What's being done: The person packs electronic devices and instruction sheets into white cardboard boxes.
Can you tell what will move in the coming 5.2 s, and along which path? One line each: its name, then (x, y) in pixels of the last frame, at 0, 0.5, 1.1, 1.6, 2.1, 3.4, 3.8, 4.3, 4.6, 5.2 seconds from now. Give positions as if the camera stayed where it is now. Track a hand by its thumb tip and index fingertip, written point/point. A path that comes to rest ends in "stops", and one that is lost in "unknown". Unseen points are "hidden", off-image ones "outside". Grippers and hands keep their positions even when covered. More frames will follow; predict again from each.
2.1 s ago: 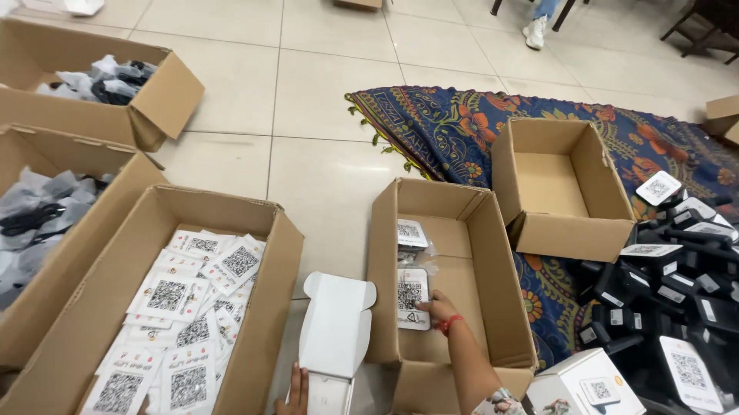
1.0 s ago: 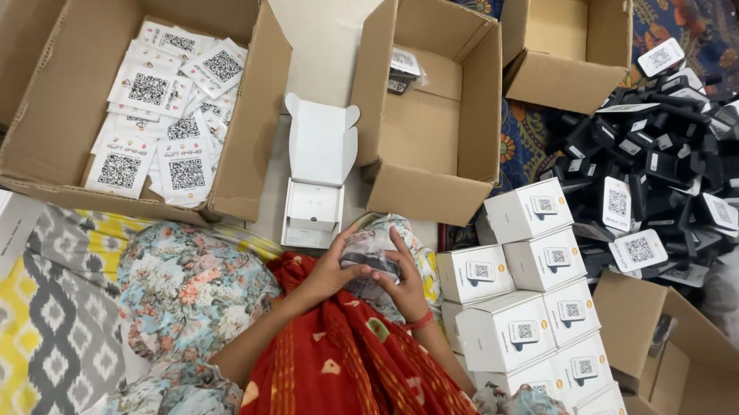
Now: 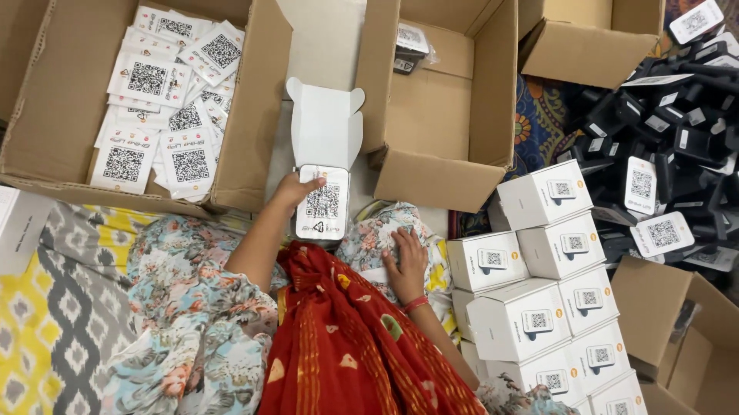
white cardboard product box: (322, 173) (322, 173) (322, 173) (322, 173) (322, 173) (322, 173) (324, 169) (332, 183) (326, 187) (327, 198)
QR code instruction sheet: (189, 165) (189, 165) (189, 165) (189, 165) (197, 129) (320, 190) (323, 195) (324, 195) (319, 205) (320, 223)
left hand: (324, 179)/(322, 177) (324, 188)/(305, 181) (332, 226)/(327, 195) (263, 162)/(263, 163) (205, 143)/(199, 129) (345, 220)/(329, 188) (341, 228)/(335, 193) (310, 224)/(307, 207) (297, 196)/(261, 175) (292, 203)/(291, 196)
right hand: (383, 253)/(393, 234) (383, 252)/(392, 233) (379, 252)/(388, 234) (305, 197)/(311, 160) (312, 203)/(319, 163) (364, 189)/(360, 185) (344, 144)/(350, 130) (343, 218)/(352, 187) (341, 218)/(345, 193) (345, 217)/(348, 215)

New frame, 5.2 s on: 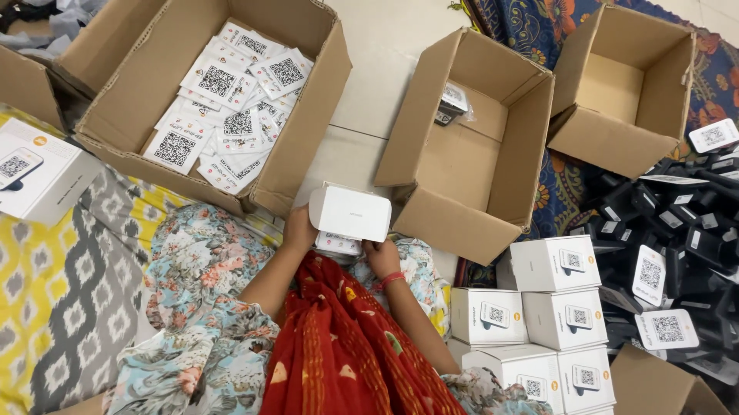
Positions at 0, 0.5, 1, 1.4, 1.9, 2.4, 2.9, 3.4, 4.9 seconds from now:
white cardboard product box: (350, 219) (353, 220) (352, 221) (349, 226) (352, 222) (342, 218) (368, 232) (369, 231) (353, 238)
left hand: (320, 215)/(320, 209) (324, 223)/(322, 217) (322, 230)/(321, 220) (324, 248)/(320, 236) (341, 208)/(326, 187) (338, 225)/(310, 202) (354, 223)/(339, 206) (347, 226)/(344, 207) (360, 251)/(360, 217)
right hand: (364, 240)/(367, 239) (377, 233)/(380, 228) (372, 236)/(374, 227) (369, 246)/(370, 238) (374, 216)/(389, 194) (368, 225)/(368, 216) (407, 212)/(395, 210) (398, 223)/(394, 210) (384, 261)/(384, 248)

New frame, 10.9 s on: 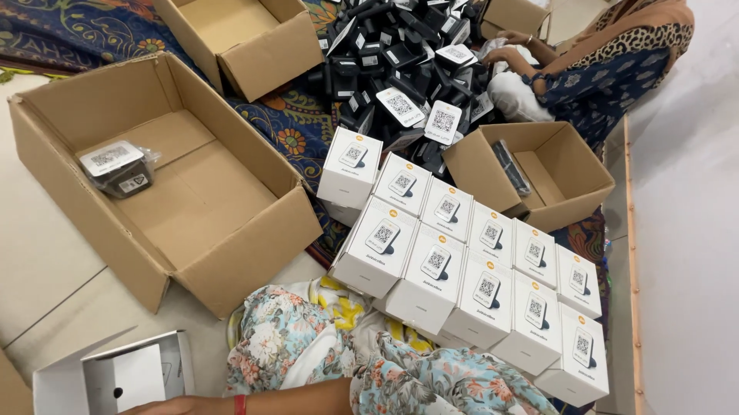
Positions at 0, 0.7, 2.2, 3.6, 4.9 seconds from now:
white cardboard product box: (125, 375) (100, 374) (128, 353) (135, 345) (135, 345)
QR code speaker device: (118, 168) (118, 168) (118, 168) (182, 362) (167, 367)
left hand: (138, 395)/(122, 380) outside (140, 388)/(116, 355) (122, 380)/(102, 370) (140, 365)/(146, 369)
right hand: (156, 414)/outside (182, 391)/(180, 373) (149, 142)/(171, 141) (192, 351)/(179, 345) (195, 357)/(189, 336)

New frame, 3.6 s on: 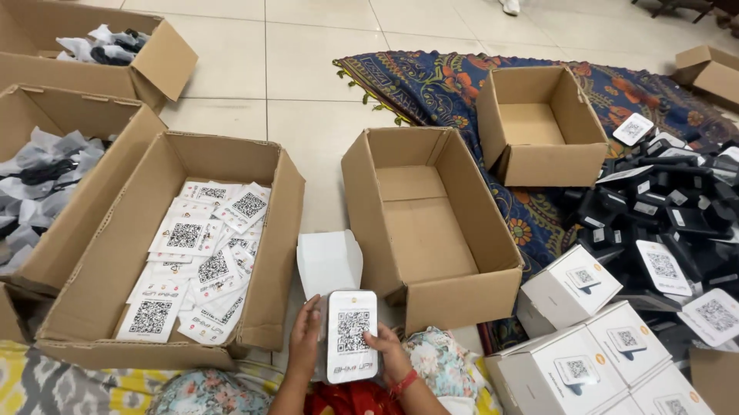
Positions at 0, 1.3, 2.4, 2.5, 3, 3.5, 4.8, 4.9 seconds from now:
QR code speaker device: (352, 334) (340, 329) (331, 323) (331, 323) (331, 323) (331, 323) hidden hidden
QR code instruction sheet: (212, 269) (212, 269) (212, 269) (212, 269) (234, 275) (253, 295) (333, 329) (332, 330)
left hand: (321, 313)/(315, 297) (330, 313)/(327, 318) (202, 265)/(199, 268) (200, 280)/(193, 279) (219, 284)/(195, 266) (244, 319)/(216, 295) (357, 359)/(340, 320) (340, 339)/(321, 322)
right hand: (364, 333)/(357, 322) (360, 339)/(364, 321) (321, 342)/(320, 313) (319, 343)/(318, 313) (322, 341)/(320, 311) (334, 329)/(334, 309) (373, 310)/(376, 289) (373, 315)/(377, 295)

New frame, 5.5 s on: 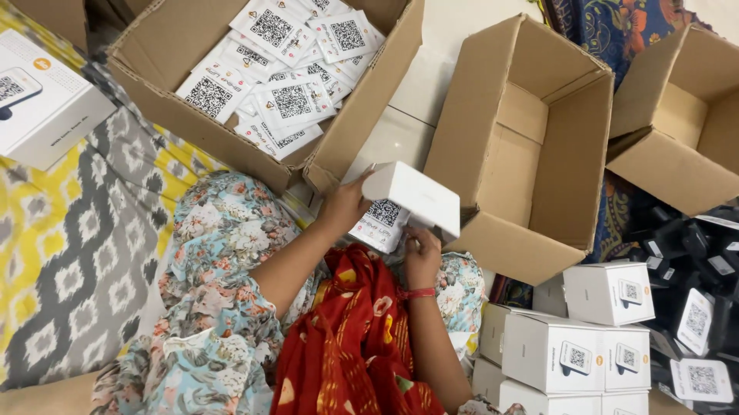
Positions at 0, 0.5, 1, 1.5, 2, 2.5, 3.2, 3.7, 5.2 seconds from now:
QR code instruction sheet: (381, 219) (375, 230) (378, 246) hidden hidden hidden (384, 214) (382, 226) (379, 219)
left hand: (369, 196)/(373, 165) (363, 200)/(368, 187) (366, 220)/(368, 193) (354, 250)/(341, 198) (354, 218)/(348, 188) (362, 192)/(366, 184) (372, 190)/(372, 172) (368, 201)/(368, 187) (368, 197)/(362, 188)
right hand: (412, 241)/(412, 227) (414, 233)/(419, 226) (410, 240)/(419, 232) (455, 243)/(468, 229) (432, 199)/(427, 193) (437, 214)/(442, 200) (416, 222)/(419, 214) stops

